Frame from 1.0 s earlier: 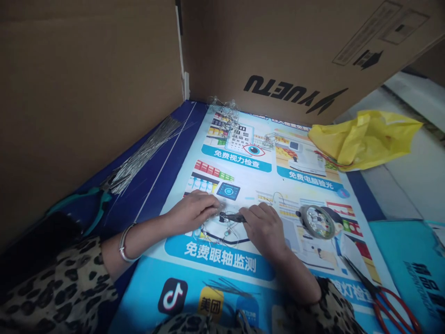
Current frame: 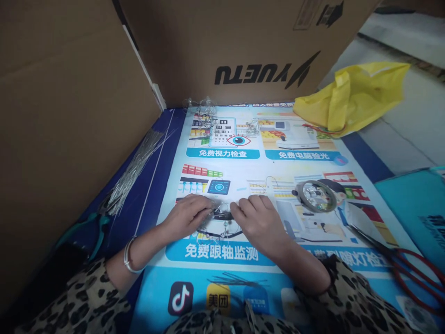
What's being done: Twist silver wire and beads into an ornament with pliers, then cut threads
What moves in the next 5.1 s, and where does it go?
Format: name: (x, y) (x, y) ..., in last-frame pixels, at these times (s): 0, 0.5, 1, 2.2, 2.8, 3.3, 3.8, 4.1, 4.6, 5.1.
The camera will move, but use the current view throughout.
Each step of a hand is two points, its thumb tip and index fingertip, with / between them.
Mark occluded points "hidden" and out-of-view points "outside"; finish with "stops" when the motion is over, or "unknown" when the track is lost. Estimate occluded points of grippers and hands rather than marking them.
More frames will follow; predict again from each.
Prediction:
dark metal pliers: (227, 215) (224, 214) (224, 214) (224, 214) (224, 213) (225, 211) (228, 197) (231, 193) stops
silver wire and bead ornament: (215, 224) (214, 224) (213, 224) (214, 224) (214, 224) (215, 222) (220, 212) (224, 209) (225, 210) (222, 207)
left hand: (211, 211)/(212, 212) (211, 211)/(212, 215) (213, 212)/(211, 215) (212, 212)/(212, 217) (213, 213)/(210, 217) (214, 209)/(210, 214) (220, 193)/(217, 199) (223, 188)/(221, 194) (222, 188)/(220, 194) (218, 185)/(217, 190)
right hand: (238, 212)/(234, 207) (236, 209)/(232, 205) (235, 209)/(233, 207) (234, 209)/(232, 207) (232, 207)/(234, 209) (234, 206)/(235, 208) (238, 191)/(237, 193) (241, 187)/(239, 189) stops

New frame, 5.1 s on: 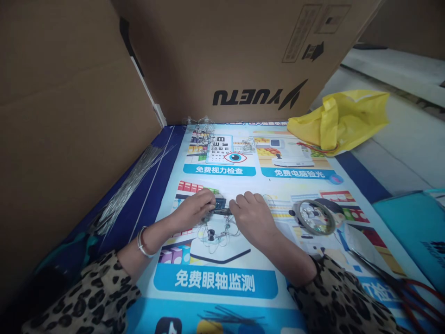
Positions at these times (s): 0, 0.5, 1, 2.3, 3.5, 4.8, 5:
left hand: (213, 204)/(212, 209) (213, 202)/(213, 208) (213, 203)/(214, 209) (211, 204)/(213, 209) (210, 211)/(219, 217) (212, 206)/(216, 214) (213, 205)/(217, 214)

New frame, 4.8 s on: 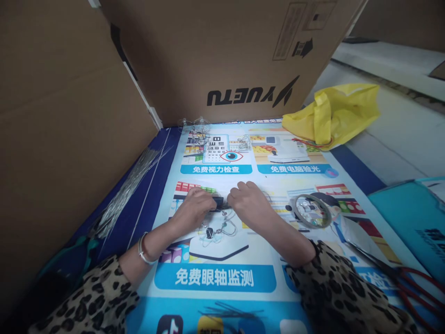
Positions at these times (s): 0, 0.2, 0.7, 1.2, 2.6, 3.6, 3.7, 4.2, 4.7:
left hand: (209, 205)/(214, 213) (210, 204)/(214, 212) (209, 203)/(213, 210) (209, 204)/(213, 211) (208, 214)/(211, 219) (208, 215)/(212, 218) (208, 213)/(213, 217) (206, 204)/(208, 208) (205, 205)/(208, 208)

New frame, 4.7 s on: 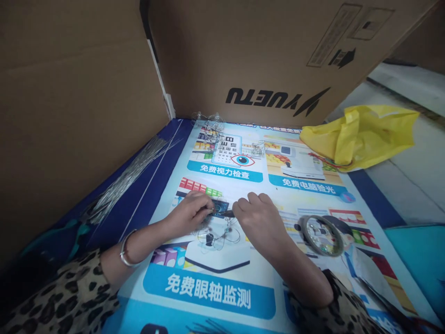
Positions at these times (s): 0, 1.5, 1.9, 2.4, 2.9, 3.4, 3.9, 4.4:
dark metal pliers: (228, 213) (231, 247) (224, 255) (225, 256) (226, 256) (229, 253) stops
silver wire and bead ornament: (218, 231) (220, 234) (219, 235) (220, 235) (221, 236) (218, 238) (217, 240) (215, 241)
left hand: (210, 208)/(212, 213) (210, 214)/(214, 221) (215, 220)/(223, 223) (224, 224)/(223, 229) (217, 224)/(218, 232) (219, 224)/(218, 230) (217, 227)/(213, 233) (212, 222)/(214, 225)
right hand: (244, 210)/(242, 217) (245, 241)/(232, 228) (234, 247)/(221, 237) (235, 247)/(221, 239) (234, 248)/(222, 240) (232, 241)/(227, 238) (232, 240)/(226, 237) (230, 240)/(222, 235)

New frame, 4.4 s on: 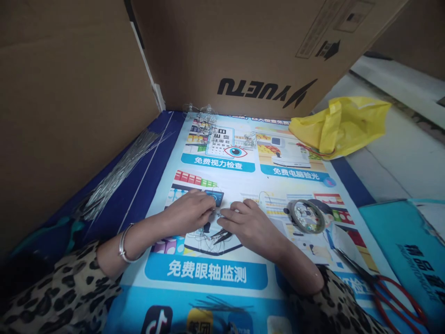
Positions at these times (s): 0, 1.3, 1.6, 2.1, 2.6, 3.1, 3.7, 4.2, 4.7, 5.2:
dark metal pliers: (223, 236) (222, 235) (226, 232) (228, 215) (225, 215) (225, 215) (226, 215) (230, 213) (226, 216) (226, 216)
right hand: (226, 225)/(219, 222) (226, 224)/(222, 225) (230, 222)/(221, 219) (240, 212)/(236, 210) (238, 211)/(234, 210) (238, 212)/(233, 210) (239, 213)/(236, 212) (245, 211)/(238, 210) (240, 215)/(238, 216) (242, 215)/(239, 218)

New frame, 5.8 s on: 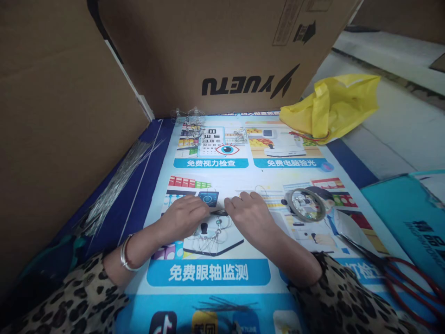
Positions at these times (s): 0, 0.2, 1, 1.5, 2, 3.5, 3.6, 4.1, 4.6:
dark metal pliers: (221, 212) (224, 211) (220, 210) (220, 210) (219, 211) (257, 184) (259, 184) (248, 194) (249, 194)
left hand: (206, 213)/(210, 217) (205, 212)/(209, 215) (205, 211)/(204, 217) (204, 209)/(204, 214) (203, 209)/(203, 214) (205, 206)/(204, 208) (205, 205)/(203, 208) (203, 204)/(202, 206) (200, 203)/(200, 204)
right hand: (236, 208)/(232, 208) (238, 205)/(233, 204) (235, 206)/(232, 210) (235, 205)/(231, 205) (232, 208)/(228, 205) (270, 186)/(267, 187) (270, 187)/(268, 189) (259, 198)/(258, 198) (257, 200)/(257, 198)

